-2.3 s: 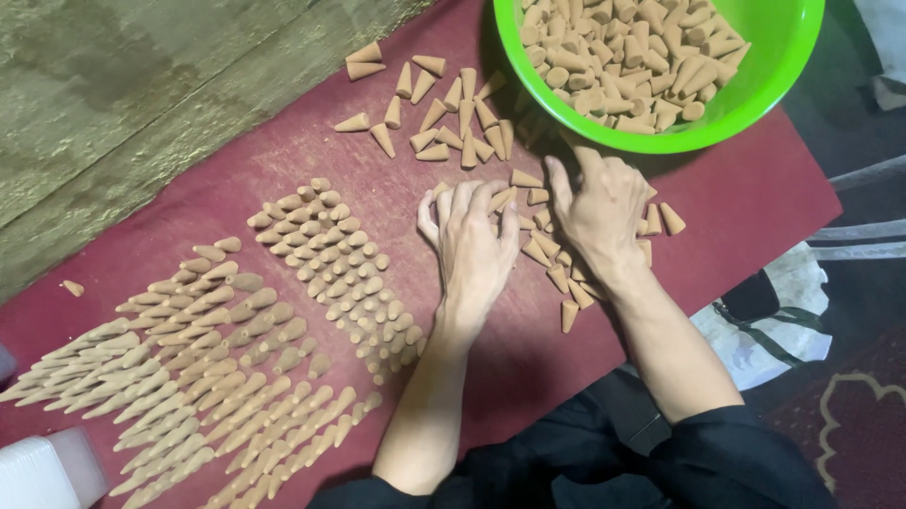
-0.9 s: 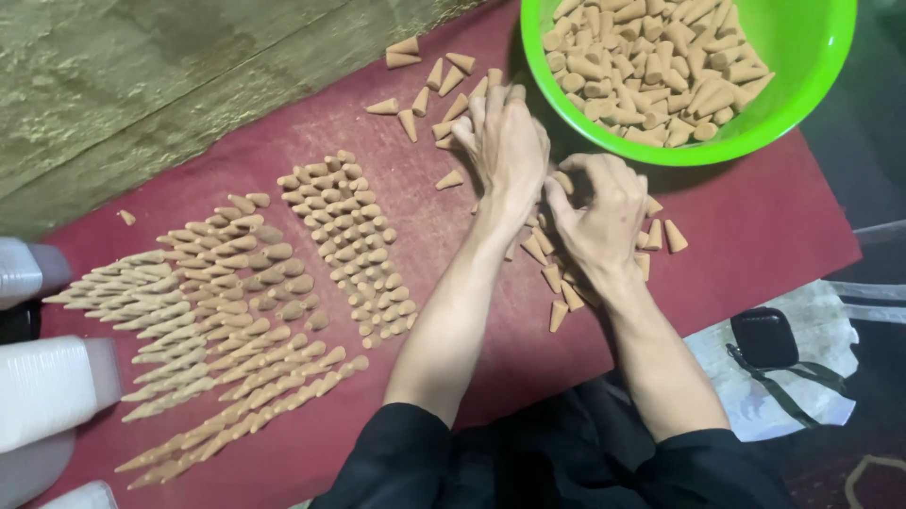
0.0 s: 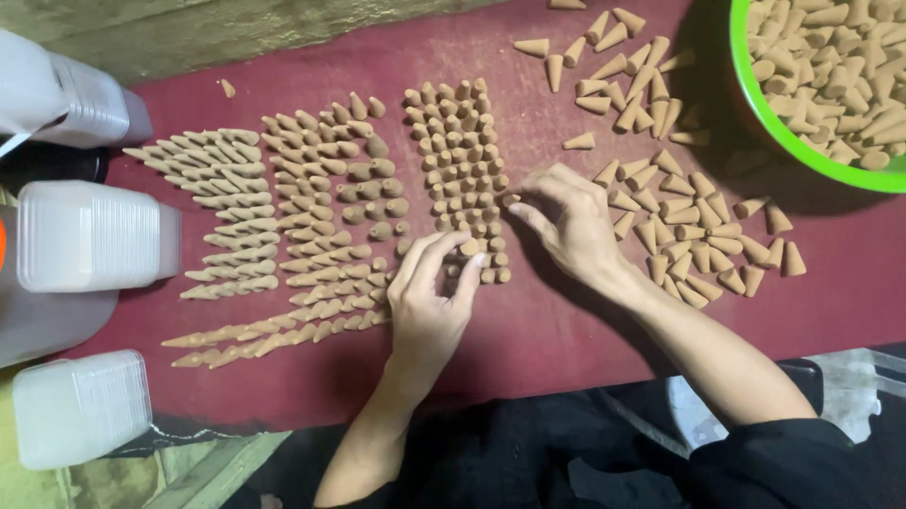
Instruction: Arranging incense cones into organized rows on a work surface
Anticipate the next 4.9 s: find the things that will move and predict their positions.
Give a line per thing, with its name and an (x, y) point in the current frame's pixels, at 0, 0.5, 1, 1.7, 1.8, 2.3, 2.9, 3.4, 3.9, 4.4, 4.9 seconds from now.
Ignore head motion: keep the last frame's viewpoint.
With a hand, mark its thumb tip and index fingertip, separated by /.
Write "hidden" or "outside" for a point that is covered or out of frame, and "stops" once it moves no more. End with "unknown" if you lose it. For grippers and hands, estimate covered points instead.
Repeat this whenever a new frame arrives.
tan incense cone: hidden hidden (503, 237) (534, 230) (531, 218) (504, 211) (506, 208) hidden hidden hidden hidden
left hand: (481, 252)/(469, 233) (474, 255)/(466, 236) (509, 242)/(499, 229) (518, 249)/(509, 229) (507, 242)/(494, 213) (522, 248)/(495, 211) (532, 254)/(505, 216) (606, 285)/(592, 244) (641, 249)/(636, 214) (644, 245)/(648, 221) (637, 254)/(653, 228)
right hand: (510, 206)/(511, 192) (496, 205)/(495, 186) (506, 261)/(514, 233) (520, 237)/(533, 211) (519, 225)/(527, 201) (498, 219)/(508, 200) (506, 220)/(520, 198) (640, 247)/(658, 232) (649, 302)/(676, 293) (657, 288)/(671, 283) (650, 295)/(679, 291)

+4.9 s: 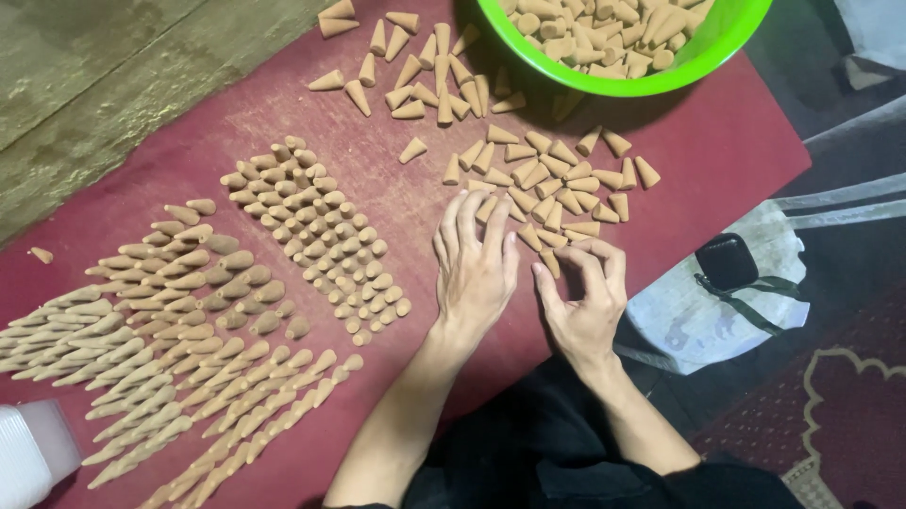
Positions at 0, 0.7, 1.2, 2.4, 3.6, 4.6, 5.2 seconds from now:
left hand: (508, 232)/(508, 203) (520, 247)/(536, 236) (538, 250)/(542, 230) (529, 239)/(528, 223) (507, 245)/(498, 234) (493, 224)/(479, 215) (491, 224)/(483, 213)
right hand: (538, 262)/(559, 248) (548, 261)/(557, 260) (609, 219)/(616, 206) (580, 250)/(589, 234) (531, 257)/(531, 246) (610, 210)/(639, 229) (557, 133)/(557, 139)

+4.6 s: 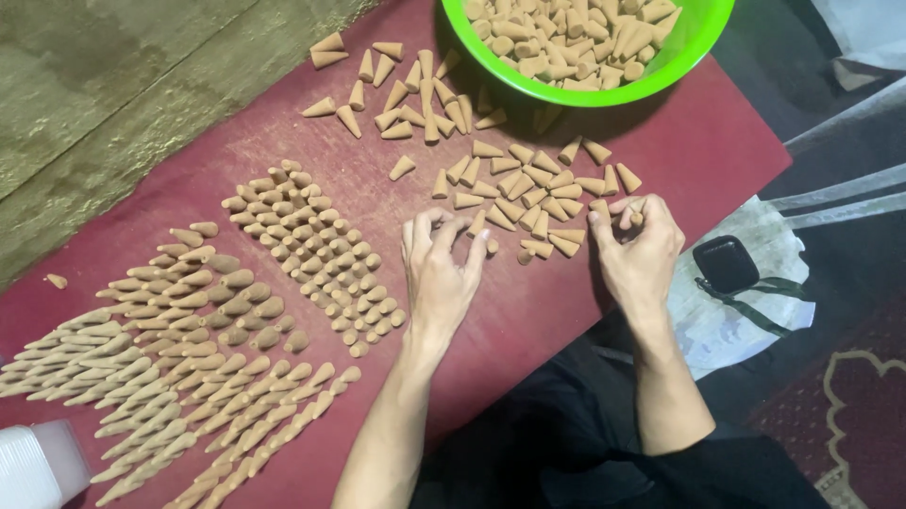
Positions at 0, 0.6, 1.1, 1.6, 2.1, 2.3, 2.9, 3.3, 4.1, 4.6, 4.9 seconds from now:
small broken incense cone: hidden hidden hidden (391, 238) hidden hidden hidden (66, 273) stops
tan incense cone: (636, 218) hidden hidden (456, 213) (77, 279) (46, 260) hidden hidden (308, 148) (368, 257) (374, 277)
left hand: (483, 233)/(469, 225) (480, 233)/(472, 223) (482, 236)/(472, 226) (383, 263)/(377, 228) (42, 339)/(26, 326) (17, 329)/(13, 302) (68, 312)/(66, 280) (3, 348)/outside (384, 326)/(388, 316) (372, 360)/(371, 351) (399, 370)/(399, 364)
right hand: (597, 216)/(625, 232) (541, 145)/(542, 151) (547, 146)/(543, 147) (408, 242)/(448, 241) (94, 323)/(96, 300) (65, 297)/(67, 277) (75, 268)/(86, 259) (59, 255)/(54, 263) (305, 167)/(297, 140) (364, 278)/(357, 249) (374, 284)/(374, 269)

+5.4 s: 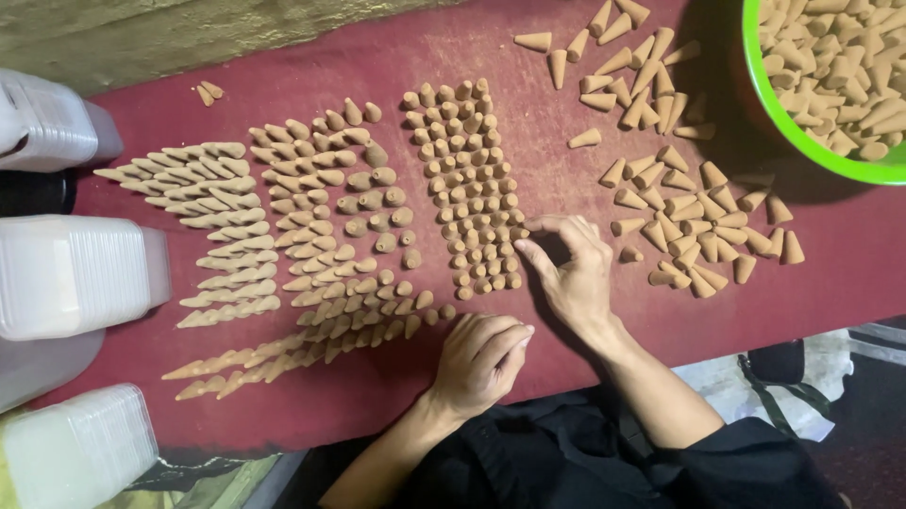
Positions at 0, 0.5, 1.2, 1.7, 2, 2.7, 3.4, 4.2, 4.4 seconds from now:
tan incense cone: hidden hidden hidden (788, 260) (778, 260) (775, 275) (674, 281) (535, 253) (531, 250)
left hand: (520, 331)/(529, 329) (529, 334)/(534, 330) (643, 294)/(642, 281) (673, 258)/(694, 248) (666, 290)/(665, 256) (659, 271)/(669, 268) (647, 290)/(675, 262) (534, 283)/(536, 252) (541, 284)/(536, 254)
right hand: (517, 241)/(528, 229) (527, 248)/(546, 224) (641, 262)/(653, 252) (703, 265)/(722, 259) (764, 260)/(793, 259) (753, 272)/(781, 272) (651, 279)/(671, 273) (531, 257)/(534, 243) (528, 257)/(532, 245)

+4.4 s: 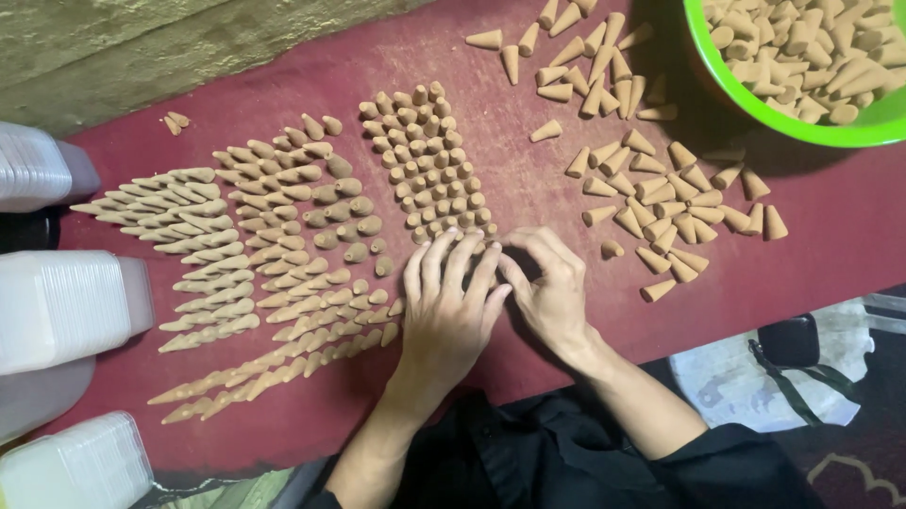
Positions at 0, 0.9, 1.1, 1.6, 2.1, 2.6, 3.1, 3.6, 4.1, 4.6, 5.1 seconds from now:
tan incense cone: (545, 131) (543, 130) (546, 143) (535, 274) (507, 263) (504, 260) hidden hidden hidden hidden hidden
left hand: (506, 280)/(497, 249) (542, 271)/(514, 203) (541, 272)/(514, 202) (546, 324)/(536, 275) (526, 313)/(509, 267) (519, 307)/(500, 262) (537, 307)/(524, 262) (631, 280)/(631, 242) (627, 294)/(636, 254) stops
right hand: (495, 254)/(497, 241) (549, 154)/(538, 135) (543, 158)/(544, 151) (520, 284)/(524, 265) (501, 269)/(508, 256) (500, 267)/(505, 252) (511, 272)/(523, 251) (623, 260)/(642, 244) (626, 257)/(631, 250) stops

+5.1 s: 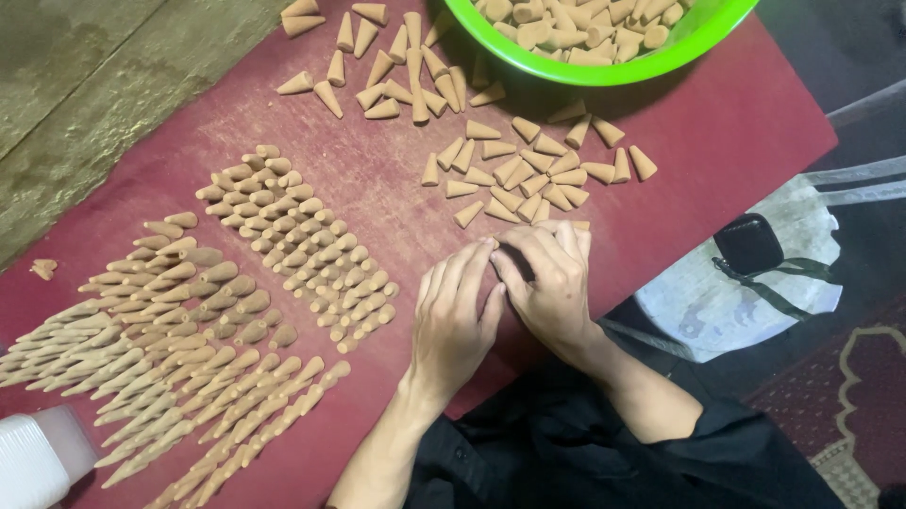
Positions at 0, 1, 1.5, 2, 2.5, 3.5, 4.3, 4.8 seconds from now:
tan incense cone: hidden hidden hidden hidden hidden hidden (512, 139) (443, 274)
left hand: (502, 284)/(492, 243) (411, 361)/(395, 320) (406, 349)/(387, 310) (424, 348)/(403, 310) (494, 334)/(482, 299) (509, 247)/(489, 202) (526, 222)/(468, 158) (447, 321)/(428, 276)
right hand: (492, 249)/(495, 241) (406, 321)/(405, 310) (398, 309)/(395, 298) (409, 310)/(407, 296) (529, 260)/(539, 252) (533, 211)/(542, 194) (522, 153)/(510, 115) (434, 285)/(427, 261)

